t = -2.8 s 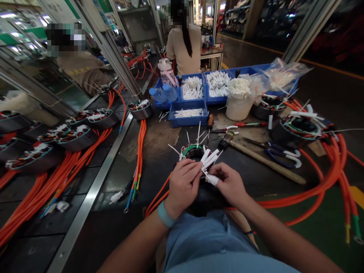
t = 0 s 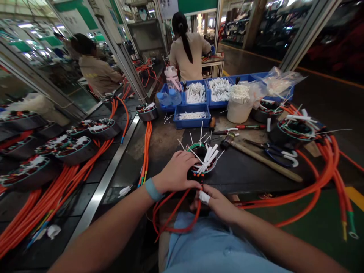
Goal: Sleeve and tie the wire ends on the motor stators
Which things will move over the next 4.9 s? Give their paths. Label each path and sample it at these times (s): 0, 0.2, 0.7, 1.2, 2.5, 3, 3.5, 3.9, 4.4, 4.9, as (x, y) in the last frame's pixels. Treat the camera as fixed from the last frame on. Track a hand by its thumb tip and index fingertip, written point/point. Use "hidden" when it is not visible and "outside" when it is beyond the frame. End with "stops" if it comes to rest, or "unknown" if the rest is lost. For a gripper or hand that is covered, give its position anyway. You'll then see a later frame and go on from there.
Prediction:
left hand: (202, 189)/(202, 165) (202, 182)/(201, 165) (208, 179)/(204, 170) (211, 180)/(204, 174) (206, 175)/(208, 170) (205, 175)/(204, 162) stops
right hand: (195, 195)/(195, 199) (211, 190)/(209, 197) (198, 203)/(190, 197) (190, 185)/(182, 190) (252, 88)/(249, 89) (249, 231)/(240, 230) (249, 233)/(239, 234) (236, 221)/(225, 219) (247, 235)/(237, 232) (249, 237)/(241, 234)

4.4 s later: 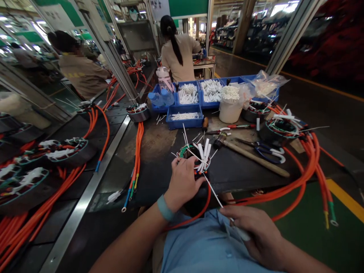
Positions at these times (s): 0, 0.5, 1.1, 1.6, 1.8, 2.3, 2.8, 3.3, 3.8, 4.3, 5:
white cable tie: (213, 191) (214, 191) (201, 168) (202, 168) (196, 158) (166, 162) (202, 170) hidden hidden hidden hidden
left hand: (203, 178)/(198, 161) (201, 177)/(199, 161) (200, 173)/(199, 159) (202, 175)/(204, 167) (202, 176)/(202, 168) (202, 179)/(198, 169) (202, 179)/(196, 174) (214, 184)/(200, 163) (186, 182)/(187, 162) (192, 172)/(196, 164) (194, 170)/(194, 165)
right hand: (241, 233)/(231, 232) (243, 236)/(235, 233) (205, 175)/(208, 171) (205, 174)/(207, 172) (206, 171)/(204, 170) (203, 180)/(208, 182) (199, 166)/(201, 169) (210, 153)/(204, 148) (211, 171)/(204, 164) (201, 160)/(194, 160) (212, 190)/(215, 181)

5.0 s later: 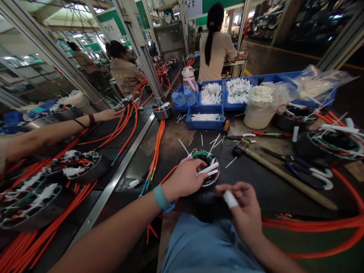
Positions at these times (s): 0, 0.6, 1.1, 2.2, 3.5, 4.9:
motor stator with orange cables: (203, 168) (204, 169) (197, 167) (204, 162) (203, 163) (197, 161)
left hand: (206, 175)/(208, 169) (207, 175)/(203, 178) (206, 186)/(202, 176) (207, 179)/(208, 163) (208, 174)/(212, 164) (203, 174)/(209, 163)
right hand: (223, 200)/(228, 192) (216, 189)/(210, 183) (208, 170)/(204, 173) (228, 174)/(216, 168) (225, 172)/(216, 167) (207, 177)/(205, 173)

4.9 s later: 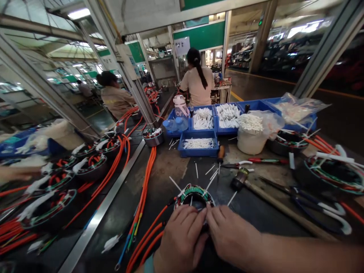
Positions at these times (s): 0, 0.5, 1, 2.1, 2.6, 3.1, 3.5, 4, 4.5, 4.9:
motor stator with orange cables: (195, 208) (194, 204) (193, 207) (197, 216) (197, 214) (195, 212) (199, 210) (197, 210) stops
white insulating sleeve: hidden hidden hidden (201, 241) (208, 218) (200, 224) (203, 225) (206, 221) hidden hidden
right hand: (209, 230)/(206, 222) (218, 126)/(221, 123) (222, 120)/(226, 117) (225, 266)/(201, 242) (222, 221)/(205, 208) (213, 221)/(204, 216) (219, 216)/(211, 213) (218, 224)/(211, 219) (209, 222)/(209, 225) (228, 186)/(221, 183)

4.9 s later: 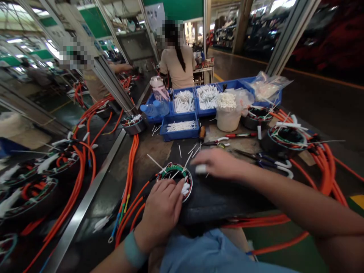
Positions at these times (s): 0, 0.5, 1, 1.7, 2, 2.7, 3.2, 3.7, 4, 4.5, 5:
white cable tie: hidden hidden (205, 171) (192, 207) (185, 192) (192, 192) (190, 189) (181, 178) (151, 177) (154, 174) (156, 175)
left hand: (181, 194)/(186, 181) (181, 194)/(186, 180) (183, 195)/(186, 180) (183, 195)/(186, 179) (180, 195)/(180, 174) (182, 197)/(190, 187) (182, 197)/(190, 186) (180, 197)/(182, 181) (181, 198)/(179, 188) (185, 195)/(176, 196) (174, 196)/(176, 181)
right hand: (202, 158)/(197, 157) (236, 95)/(237, 94) (233, 190)/(226, 190) (209, 229)/(193, 221) (190, 199)/(187, 195) (193, 203)/(198, 196) (188, 193)/(190, 193) (183, 176)/(185, 180) (181, 182)/(179, 181) (180, 181)/(183, 184) (183, 170)/(184, 170)

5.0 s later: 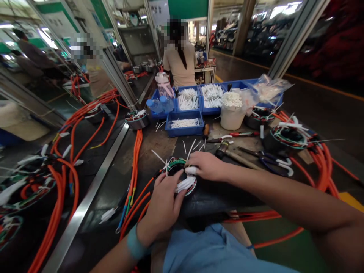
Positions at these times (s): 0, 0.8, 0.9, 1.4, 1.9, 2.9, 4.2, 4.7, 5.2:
white cable tie: hidden (222, 117) (209, 155) (203, 212) (203, 217) (186, 172) (183, 172) stops
left hand: (184, 189)/(185, 174) (180, 192)/(184, 171) (181, 192)/(184, 171) (181, 192)/(183, 170) (182, 193)/(183, 171) (183, 193)/(190, 185) (186, 198)/(185, 187) (177, 164)/(182, 159) (174, 170)/(181, 161)
right hand: (191, 164)/(192, 165) (234, 129)/(232, 126) (232, 174)/(227, 175) (236, 255)/(225, 257) (238, 263)/(225, 260) (192, 191)/(192, 190) (205, 144)/(206, 148) unknown

